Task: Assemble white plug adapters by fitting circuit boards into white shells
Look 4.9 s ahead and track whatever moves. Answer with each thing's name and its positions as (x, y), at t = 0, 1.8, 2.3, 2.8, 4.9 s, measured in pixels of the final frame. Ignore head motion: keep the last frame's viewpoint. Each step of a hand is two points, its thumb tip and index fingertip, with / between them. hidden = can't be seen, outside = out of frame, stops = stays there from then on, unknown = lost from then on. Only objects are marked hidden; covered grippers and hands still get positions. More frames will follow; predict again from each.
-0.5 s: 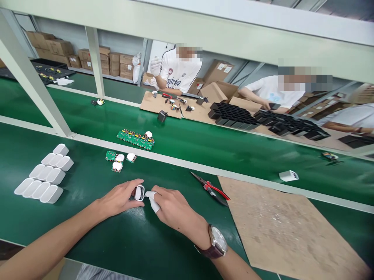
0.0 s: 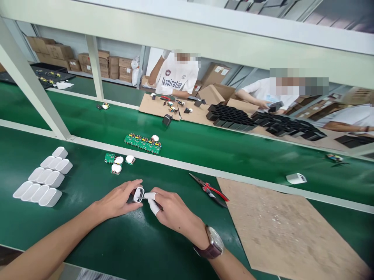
white adapter shell: (138, 194) hidden hidden (146, 186) hidden

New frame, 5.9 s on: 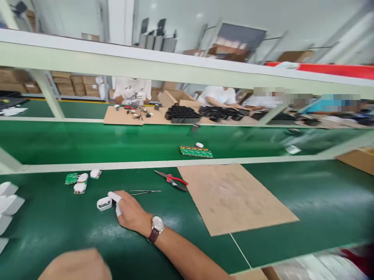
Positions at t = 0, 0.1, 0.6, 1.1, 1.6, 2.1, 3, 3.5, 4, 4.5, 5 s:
white adapter shell: (105, 204) (105, 204) (105, 200) (103, 195) (100, 193) (79, 149) (87, 154) stops
white adapter shell: (7, 189) (7, 189) (7, 189) (7, 189) (7, 189) (7, 189) (16, 176) (89, 202) (92, 203) (93, 206) (95, 207)
circuit board with white cap: (95, 174) (95, 174) (95, 174) (95, 174) (95, 174) (95, 174) (95, 174) (112, 195) (109, 198) (101, 206) (101, 207)
left hand: (112, 259)/(119, 243) (110, 231)/(114, 216) (102, 211)/(105, 199) (99, 195)/(102, 190) (96, 193)/(100, 189) (85, 149)/(82, 144) (20, 175)/(19, 172) (98, 205)/(99, 193) (94, 212)/(95, 188) stops
right hand: (119, 208)/(108, 192) (118, 207)/(108, 191) (122, 205)/(110, 189) (118, 202)/(111, 187) (115, 203)/(109, 188) (117, 202)/(110, 191) (101, 184)/(93, 179) (115, 202)/(107, 190) (113, 201)/(105, 190) (109, 211)/(100, 195) (109, 210)/(98, 194)

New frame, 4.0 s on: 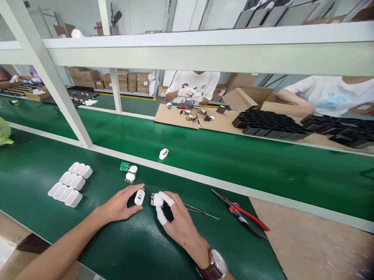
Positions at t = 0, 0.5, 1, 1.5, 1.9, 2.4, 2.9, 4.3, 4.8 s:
white adapter shell: (140, 198) (141, 201) (142, 203) (147, 207) (149, 208) (151, 207) (148, 206) (156, 209) (136, 187)
circuit board with white cap: (157, 200) (149, 205) (149, 205) (150, 208) hidden hidden hidden hidden hidden
left hand: (140, 206)/(144, 185) (140, 206)/(147, 186) (141, 207)/(148, 187) (144, 213)/(150, 190) (143, 212)/(146, 204) (144, 212)/(149, 212) (144, 211)/(151, 213) (152, 208)/(151, 201) unknown
right hand: (162, 205)/(157, 192) (157, 214)/(154, 196) (157, 214)/(152, 194) (151, 217)/(148, 207) (153, 214)/(147, 204) (154, 215)/(150, 201) (163, 210)/(155, 194) (155, 216)/(156, 195) unknown

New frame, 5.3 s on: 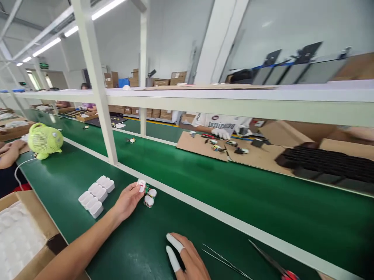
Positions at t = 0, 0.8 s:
white adapter shell: (141, 186) (159, 171)
left hand: (142, 185)/(143, 184) (138, 161)/(135, 156)

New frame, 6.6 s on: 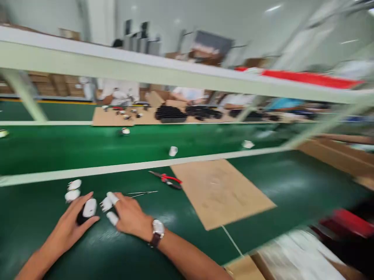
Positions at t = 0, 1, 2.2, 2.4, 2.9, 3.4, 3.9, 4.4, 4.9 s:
white adapter shell: (89, 208) (87, 207) (91, 214) (92, 215) (93, 217) (97, 216) (99, 218) (99, 217) (96, 216)
circuit board with white cap: (107, 204) (108, 203) (98, 214) (98, 213) (99, 215) (98, 217) hidden hidden hidden
left hand: (92, 219)/(89, 196) (89, 214)/(92, 202) (95, 222)/(92, 197) (95, 221)/(92, 197) (96, 222)/(94, 198) (96, 224)/(95, 199) (95, 225)/(96, 209) (95, 225)/(94, 209) (93, 224)/(101, 222)
right hand: (106, 217)/(104, 203) (111, 211)/(108, 195) (106, 219)/(100, 198) (106, 219)/(100, 198) (105, 220)/(99, 201) (99, 227)/(99, 219) (105, 222)/(97, 222) (105, 221)/(96, 212) (113, 212)/(100, 203)

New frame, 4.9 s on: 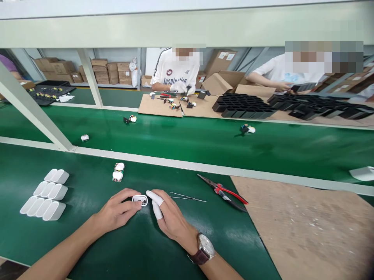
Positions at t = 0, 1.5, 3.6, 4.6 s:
white adapter shell: (140, 201) (134, 143) (189, 156) (189, 156)
circuit board with white cap: (85, 138) (85, 138) (151, 212) (138, 215)
left hand: (137, 207)/(144, 208) (133, 143)/(131, 139) unknown
right hand: (156, 204)/(146, 191) (150, 212)/(142, 208) (138, 216)/(142, 193) (144, 208)/(139, 194)

